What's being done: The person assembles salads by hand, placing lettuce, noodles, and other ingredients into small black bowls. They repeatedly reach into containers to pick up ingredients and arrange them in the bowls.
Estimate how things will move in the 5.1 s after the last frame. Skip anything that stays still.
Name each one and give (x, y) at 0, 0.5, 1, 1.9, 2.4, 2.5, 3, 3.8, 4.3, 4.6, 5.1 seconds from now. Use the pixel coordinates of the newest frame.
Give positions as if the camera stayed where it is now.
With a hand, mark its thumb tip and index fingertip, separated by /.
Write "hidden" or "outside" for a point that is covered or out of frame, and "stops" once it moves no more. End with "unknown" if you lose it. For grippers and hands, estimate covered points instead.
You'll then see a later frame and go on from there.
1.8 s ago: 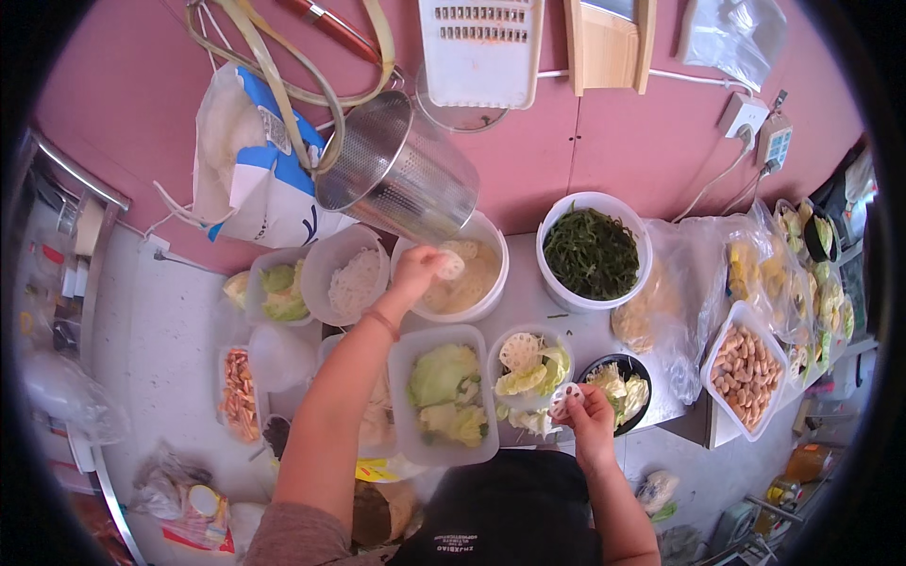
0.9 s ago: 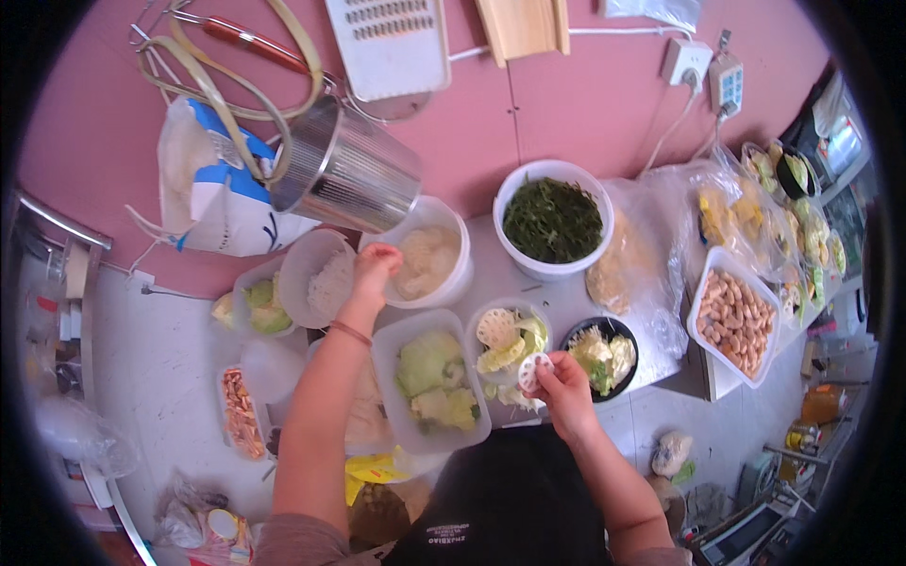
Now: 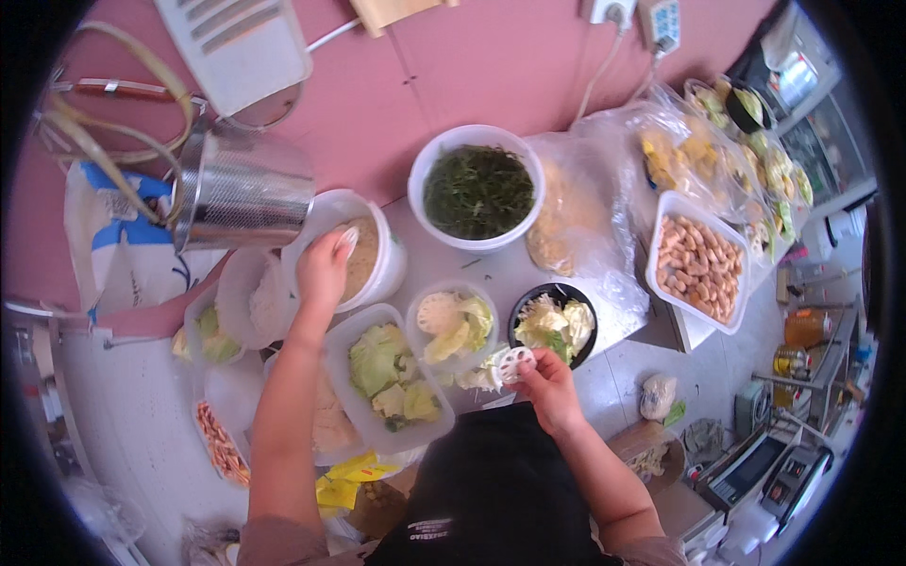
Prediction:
lotus root slice: (511, 365) (539, 348) (527, 334) (527, 334) (527, 334) (527, 334) (527, 334) hidden hidden hidden hidden
lotus root slice: (347, 241) (496, 350) hidden hidden hidden hidden hidden hidden hidden hidden hidden
left hand: (347, 246)/(345, 242) (492, 351)/(495, 341) (459, 402)/(458, 395) (269, 462)/(260, 459) (260, 432)/(255, 425) (262, 424)/(258, 417) (385, 407)/(385, 400) (639, 335)/(649, 322) (650, 294)/(656, 280) (650, 288)/(656, 275) (622, 276)/(631, 257)
right hand: (522, 366)/(519, 362) (552, 349)/(553, 339) (564, 352)/(555, 335) (517, 332)/(510, 321) (535, 346)/(535, 330) (571, 337)/(575, 321) (677, 251)/(688, 226) (717, 272)/(719, 282) (682, 303)/(680, 300) (706, 276)/(703, 270) (700, 267)/(698, 261)

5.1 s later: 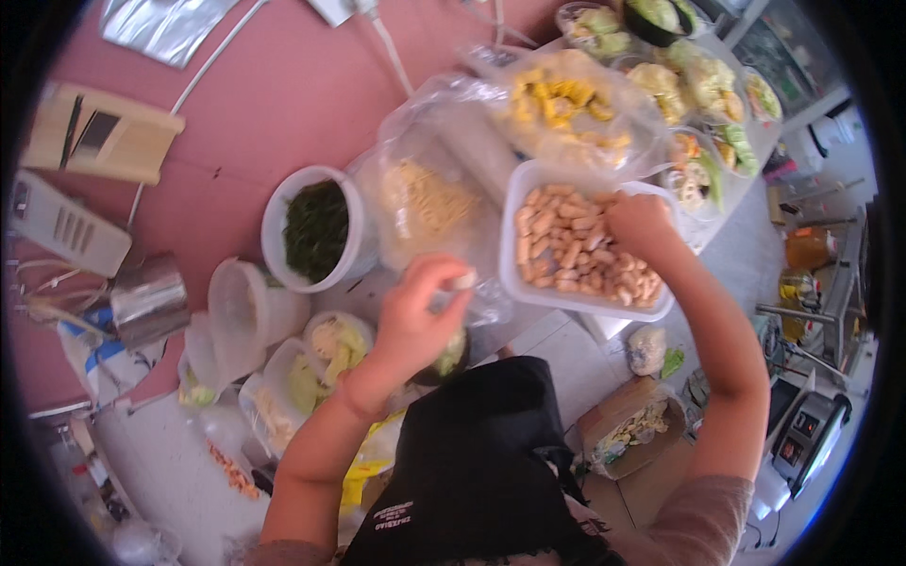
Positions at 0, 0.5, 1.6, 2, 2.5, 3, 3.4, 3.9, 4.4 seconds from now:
small pink sausage: (462, 280) (397, 347) (394, 359) (393, 364) (314, 367) (323, 360) hidden hidden hidden
small pink sausage: hidden hidden (522, 323) (425, 351) (425, 349) (425, 349) hidden hidden hidden
left hand: (461, 292)/(461, 271) (404, 351)/(396, 335) (424, 384)/(413, 362) (394, 369)/(393, 353) (322, 368)/(312, 357) (328, 361)/(318, 349) (426, 366)/(423, 353) (561, 261)/(562, 254) (523, 302)/(526, 288)
right hand: (624, 235)/(621, 226) (630, 228)/(628, 213) (528, 322)/(519, 320) (422, 353)/(430, 339) (604, 269)/(602, 267) (590, 262)/(598, 252) (440, 369)/(433, 355) (600, 101)/(591, 91) (593, 105)/(579, 97)

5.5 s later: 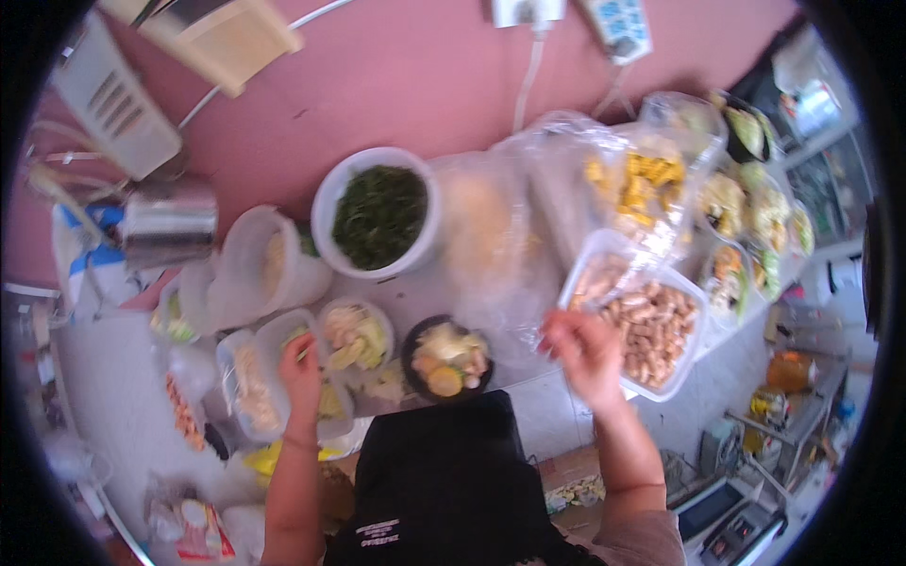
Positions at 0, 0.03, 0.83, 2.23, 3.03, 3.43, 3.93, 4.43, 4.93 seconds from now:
corn cob slice: hidden hidden (497, 365) (351, 315) stops
red and white crab stick: hidden hidden hidden hidden hidden hidden hidden (305, 428) (471, 371)
red and white crab stick: hidden hidden hidden hidden hidden hidden hidden (320, 419) (338, 338)
left hand: (313, 347)/(310, 336) (310, 351)/(308, 341) (427, 416)/(411, 385) (346, 370)/(337, 353) (205, 442)/(194, 437) (196, 407)/(192, 393) (187, 415)/(173, 408) (329, 434)/(319, 411) (342, 353)/(333, 333)
right hand: (554, 328)/(552, 314) (584, 306)/(581, 295) (494, 381)/(499, 359) (624, 347)/(633, 333) (306, 421)/(288, 422) (309, 432)/(292, 431) (296, 443)/(283, 428) (330, 429)/(331, 413) (473, 376)/(484, 356)

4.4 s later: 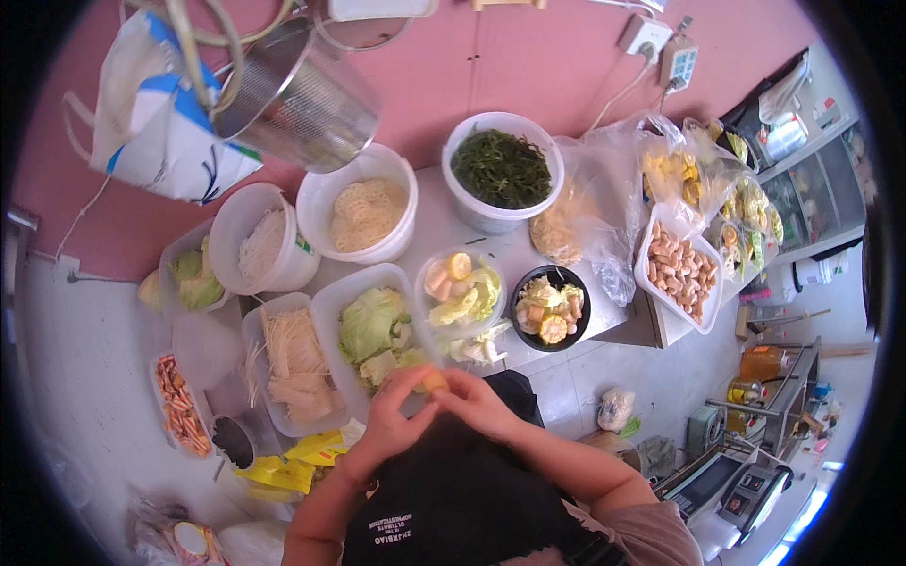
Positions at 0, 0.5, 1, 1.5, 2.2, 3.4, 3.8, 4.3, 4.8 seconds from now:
red and white crab stick: (437, 383) (569, 316) (564, 310) (570, 309) (579, 307) stops
red and white crab stick: (426, 382) (436, 293) (447, 296) stops
left hand: (435, 400)/(430, 370) (437, 310)/(428, 289) (422, 355)/(415, 333) (433, 355)/(428, 337) (451, 370)/(441, 325) (494, 251)/(471, 216) (487, 242)/(465, 207) (514, 260)/(496, 233) (519, 279)/(503, 258)
right hand: (435, 394)/(426, 379) (560, 327)/(565, 309) (549, 343)/(561, 314) (543, 334)/(555, 304) (535, 374)/(511, 337) (569, 411)/(566, 390) (577, 408)/(566, 382) stops

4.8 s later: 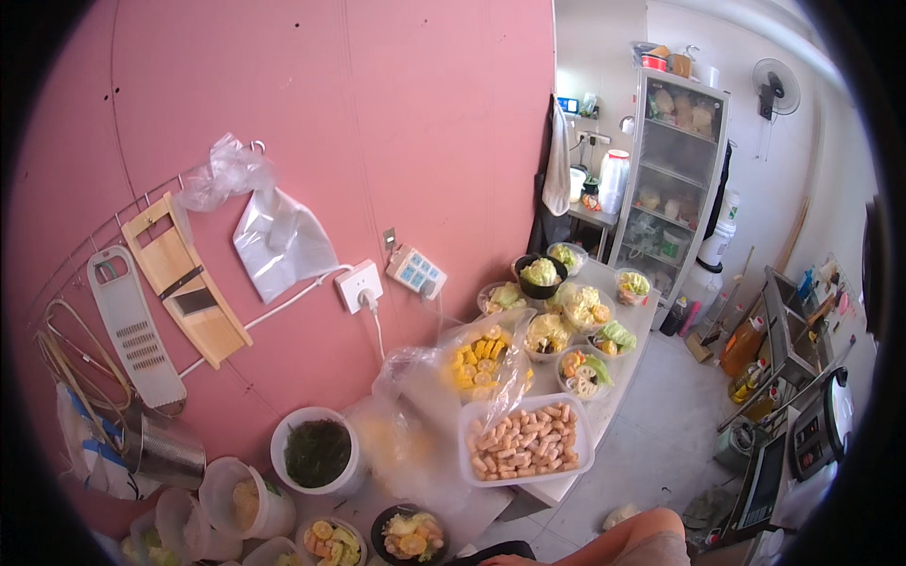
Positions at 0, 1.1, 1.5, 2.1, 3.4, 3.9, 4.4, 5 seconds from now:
left hand: (362, 526)/(352, 513) outside outside outside/(341, 565) outside outside outside unknown
right hand: outside outside outside/(483, 558) (430, 551)/(407, 535) outside (453, 506)/(447, 500) (391, 539)/(388, 537) outside

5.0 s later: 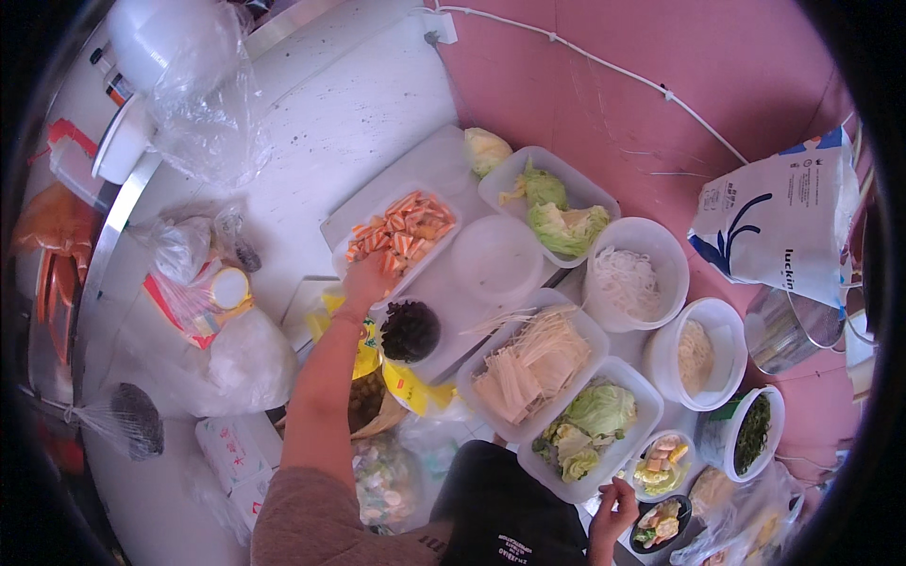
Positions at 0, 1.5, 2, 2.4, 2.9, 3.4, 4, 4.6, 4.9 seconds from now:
left hand: (397, 275)/(378, 249) (651, 473)/(668, 455) (596, 470)/(605, 459) (587, 489)/(599, 480) (580, 483)/(588, 473) (510, 398)/(514, 387) (485, 289)/(489, 269) (524, 287)/(548, 260) (511, 266)/(522, 251)
right hand: (614, 488)/(615, 482) (652, 538)/(661, 530) (650, 534)/(662, 527) (656, 535)/(671, 531) (645, 524)/(669, 517) (631, 485)/(647, 468) (589, 477)/(591, 471) (570, 508)/(576, 501) (588, 511)/(590, 506)

